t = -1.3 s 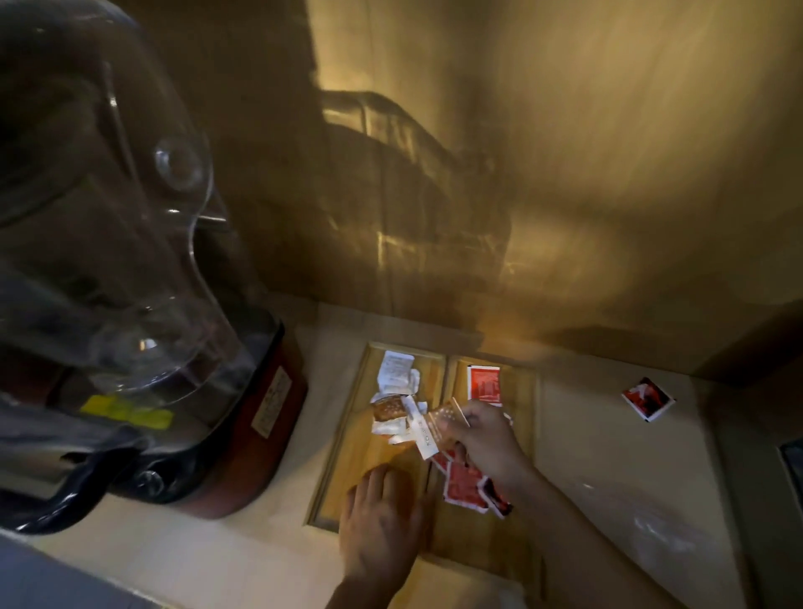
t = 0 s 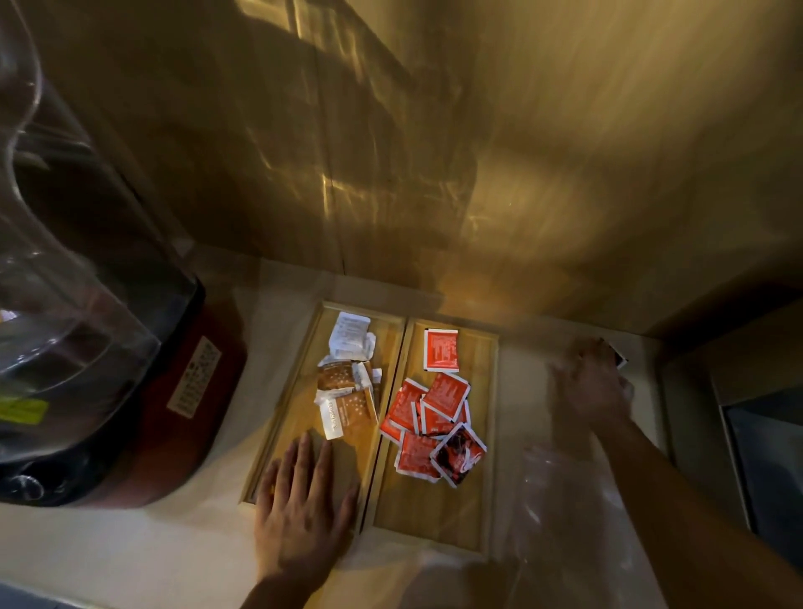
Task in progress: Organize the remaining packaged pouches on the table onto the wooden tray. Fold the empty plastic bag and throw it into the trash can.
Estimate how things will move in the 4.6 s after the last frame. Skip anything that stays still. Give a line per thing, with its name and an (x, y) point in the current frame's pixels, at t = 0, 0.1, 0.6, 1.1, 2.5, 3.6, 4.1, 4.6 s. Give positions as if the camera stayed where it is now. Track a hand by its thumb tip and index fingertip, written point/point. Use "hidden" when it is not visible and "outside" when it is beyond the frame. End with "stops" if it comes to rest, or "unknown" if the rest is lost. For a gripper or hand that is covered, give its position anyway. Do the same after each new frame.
red and black sauce packet: (612, 355) (604, 355) (526, 382) (526, 394) (424, 455) stops
clear plastic zip bag: (573, 530) (573, 530) (573, 530) (573, 530) (573, 530) (572, 607) (612, 595) (581, 569)
left hand: (349, 478)/(323, 460) (349, 476)/(324, 460) (354, 471)/(326, 459) (354, 472)/(332, 454) (390, 462)/(366, 420) (556, 561)/(510, 503) (566, 533)/(574, 544) (543, 504)/(538, 509)
right hand: (557, 362)/(579, 353) (561, 368)/(583, 356) (522, 401)/(516, 400) (511, 390)/(522, 388) (483, 436)/(495, 413) (596, 573)/(599, 580) (651, 553)/(637, 535) (614, 556)/(619, 578)

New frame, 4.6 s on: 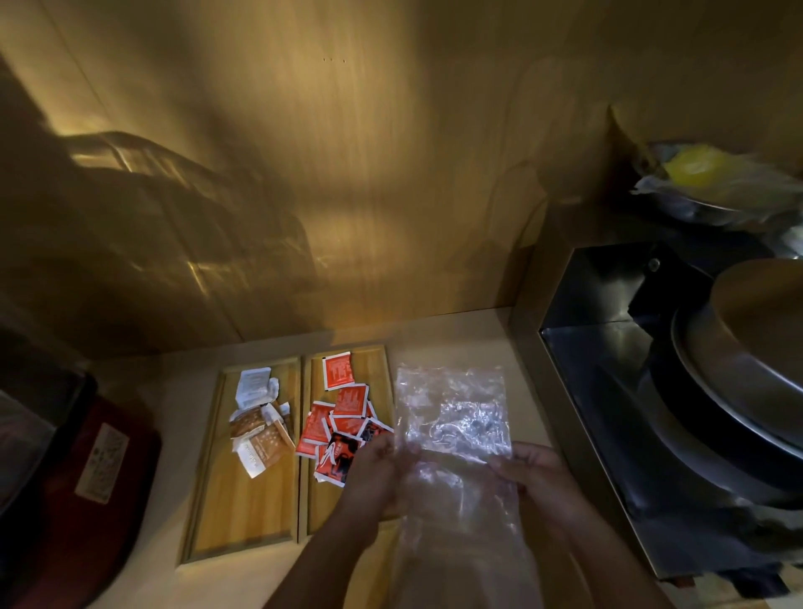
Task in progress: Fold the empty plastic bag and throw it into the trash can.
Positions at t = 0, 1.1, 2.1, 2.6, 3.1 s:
clear plastic zip bag: (457, 477) (446, 501) (203, 587) outside outside
left hand: (420, 443)/(423, 451) (400, 440)/(422, 469) outside outside outside
right hand: (486, 462)/(489, 473) (505, 484)/(495, 494) (226, 603)/(238, 590) outside outside

